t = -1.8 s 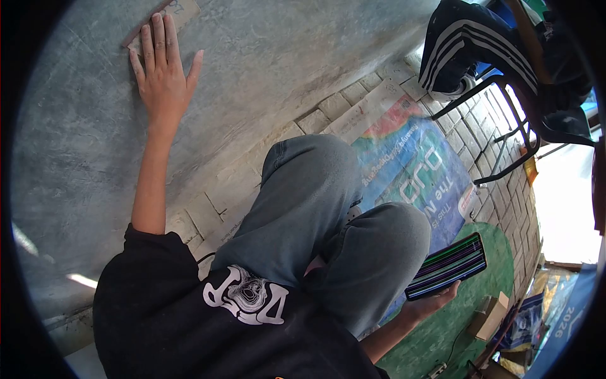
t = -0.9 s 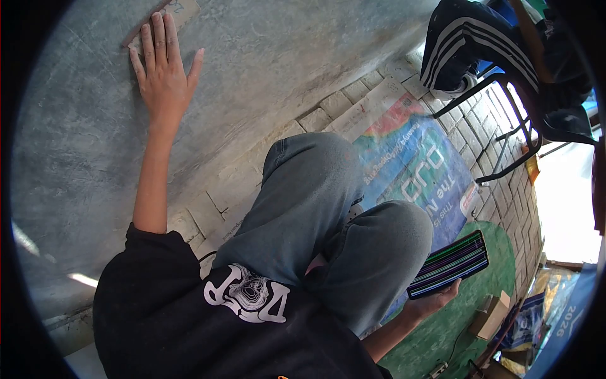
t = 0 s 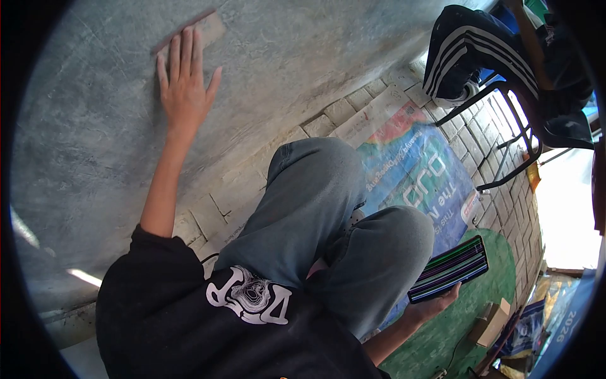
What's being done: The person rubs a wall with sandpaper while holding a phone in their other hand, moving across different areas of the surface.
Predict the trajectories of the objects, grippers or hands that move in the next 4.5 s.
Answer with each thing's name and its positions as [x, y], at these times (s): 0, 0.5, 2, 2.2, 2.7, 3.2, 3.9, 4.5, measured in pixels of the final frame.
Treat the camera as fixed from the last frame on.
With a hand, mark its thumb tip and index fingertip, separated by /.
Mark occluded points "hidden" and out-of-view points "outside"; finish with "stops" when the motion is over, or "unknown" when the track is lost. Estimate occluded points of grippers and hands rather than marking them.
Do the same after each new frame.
folded piece of sandpaper: [189, 37] [223, 15] [120, 1] [126, 1] outside outside outside outside
smartphone with striped screen: [450, 270] [448, 272] [469, 238] [468, 236] [469, 221] [468, 224] [464, 220] [465, 220]
left hand: [222, 67]/[198, 33] [250, 47]/[238, 9] [163, 24]/[125, 3] [196, 7]/outside outside [251, 6]/outside outside outside
right hand: [459, 287]/[454, 269] [459, 287]/[454, 269] [496, 249]/[481, 223] [490, 246]/[474, 221] [498, 243]/[485, 212] [494, 242]/[480, 219] [486, 234]/[474, 218] [486, 231]/[475, 219]

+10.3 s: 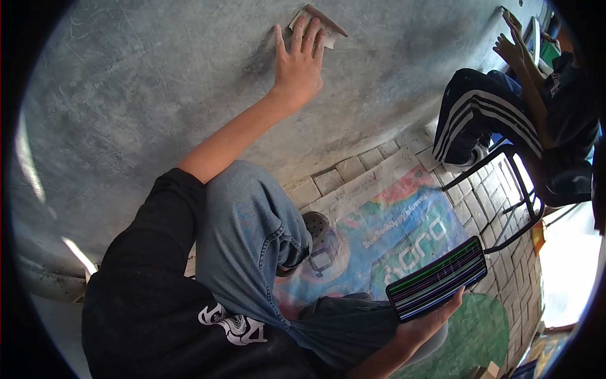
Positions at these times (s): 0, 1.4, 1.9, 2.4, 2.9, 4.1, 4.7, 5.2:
smartphone with striped screen: [437, 280] [453, 295] [439, 330] [422, 335] stops
right hand: [463, 290]/[454, 275] [470, 318]/[469, 298] [449, 347]/[452, 327] [437, 350]/[438, 333] [439, 352]/[451, 334] [438, 354]/[456, 337] [439, 351]/[445, 331] [438, 351]/[446, 331]

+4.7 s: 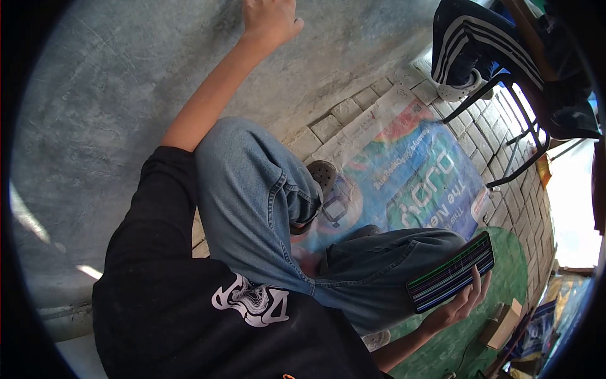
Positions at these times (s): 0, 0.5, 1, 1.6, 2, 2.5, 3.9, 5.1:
left hand: [297, 19]/outside [296, 18]/outside [297, 19]/outside [297, 17]/outside [250, 34]/outside [216, 102]/[193, 77] unknown
right hand: [474, 290]/[477, 267] [473, 289]/[477, 267] [479, 284]/[488, 270] [481, 278]/[487, 267] [484, 279]/[488, 267] [487, 285]/[491, 268] [477, 261]/[488, 257] [486, 270]/[492, 260]

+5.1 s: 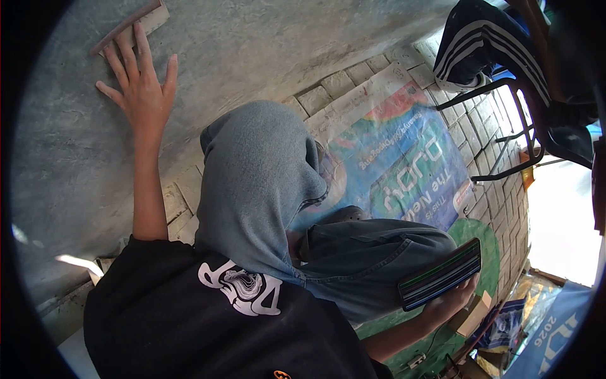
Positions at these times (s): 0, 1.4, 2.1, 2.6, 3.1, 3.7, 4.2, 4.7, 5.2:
right hand: [472, 276]/[477, 266] [470, 276]/[474, 259] [465, 282]/[473, 266] [420, 301]/[464, 281] [424, 286]/[465, 279] [431, 296]/[464, 278] [423, 301]/[465, 279] [423, 289]/[464, 277] [429, 291]/[464, 277]

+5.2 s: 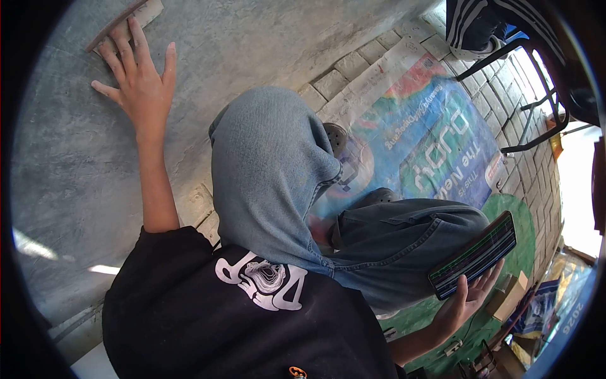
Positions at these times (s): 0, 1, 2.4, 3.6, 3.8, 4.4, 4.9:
folded piece of sandpaper: hidden hidden [127, 26] [127, 26] [130, 34] [112, 17] [97, 2]
right hand: [461, 275]/[499, 258] [455, 290]/[494, 261] [459, 288]/[500, 261] [461, 278]/[500, 257] [476, 274]/[503, 260] [490, 275]/[509, 256] [492, 278]/[511, 263]

